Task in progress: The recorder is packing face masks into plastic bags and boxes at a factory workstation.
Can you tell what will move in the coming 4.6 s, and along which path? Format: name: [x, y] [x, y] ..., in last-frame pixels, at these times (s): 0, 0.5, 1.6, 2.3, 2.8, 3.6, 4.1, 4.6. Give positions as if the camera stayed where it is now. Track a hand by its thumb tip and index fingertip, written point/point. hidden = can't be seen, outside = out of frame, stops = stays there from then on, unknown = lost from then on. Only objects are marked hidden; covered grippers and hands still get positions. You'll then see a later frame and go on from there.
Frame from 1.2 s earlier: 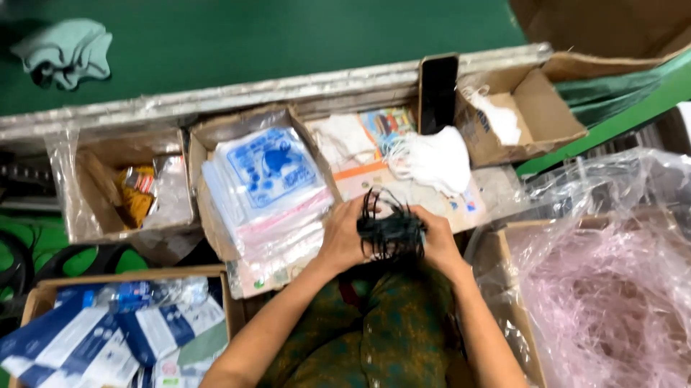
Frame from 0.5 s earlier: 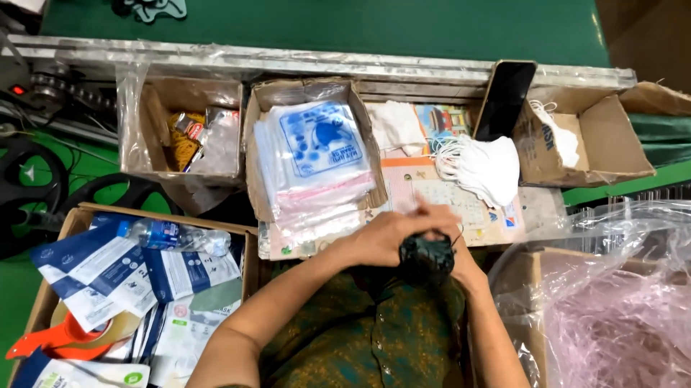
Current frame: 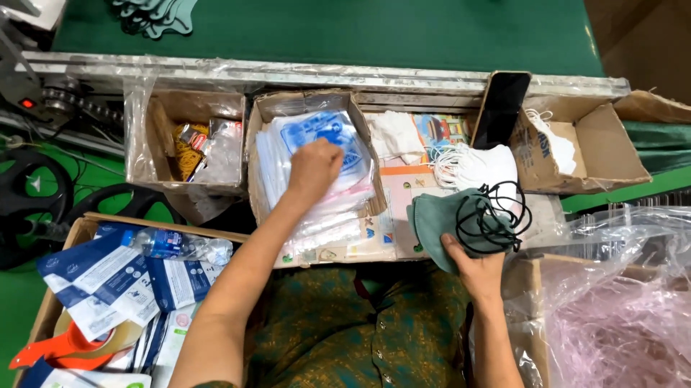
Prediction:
stack of green masks with black ear loops: [464, 224] [433, 206] [427, 209] [467, 209] [446, 262] [457, 261] [467, 271] [464, 299]
clear plastic bag: hidden [385, 209] [423, 221] [464, 223] [447, 259] [455, 257] [467, 267] [459, 295]
plastic bag with blue print: [321, 149] [374, 163] [386, 249] stops
left hand: [338, 156]/[338, 158] [382, 174]/[382, 169] [422, 200]/[438, 165] [450, 235]/[451, 212] [456, 237]/[476, 217] [459, 245]/[466, 186] [466, 252]/[479, 206] [425, 235]/[438, 239]
right hand: [446, 243]/[453, 237] [422, 218]/[428, 210] [454, 199]/[455, 176] [467, 235]/[471, 209] [465, 247]/[469, 233] outside [528, 281]/[535, 237] [545, 300]/[528, 291]

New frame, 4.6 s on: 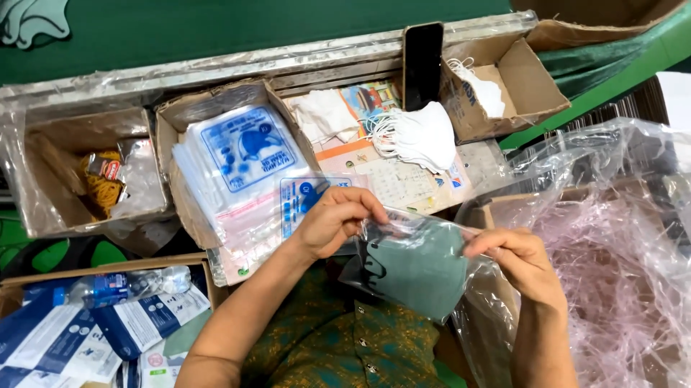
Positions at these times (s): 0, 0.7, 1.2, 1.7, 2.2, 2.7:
stack of green masks with black ear loops: [416, 265] outside hidden hidden hidden hidden
clear plastic bag: [410, 262] outside hidden hidden hidden hidden
plastic bag with blue print: [308, 202] [325, 206] [336, 210] [264, 155] stops
left hand: [366, 212]/[379, 213] [306, 198]/[295, 182] [328, 252]/[326, 231] [277, 170]/[260, 148] [242, 96]/[224, 75] [168, 5]/outside
right hand: [489, 246]/[472, 242] [495, 77]/[494, 57] [347, 197]/[345, 169] [278, 154]/[294, 123] [342, 158]/[340, 143] [380, 169]/[378, 162]

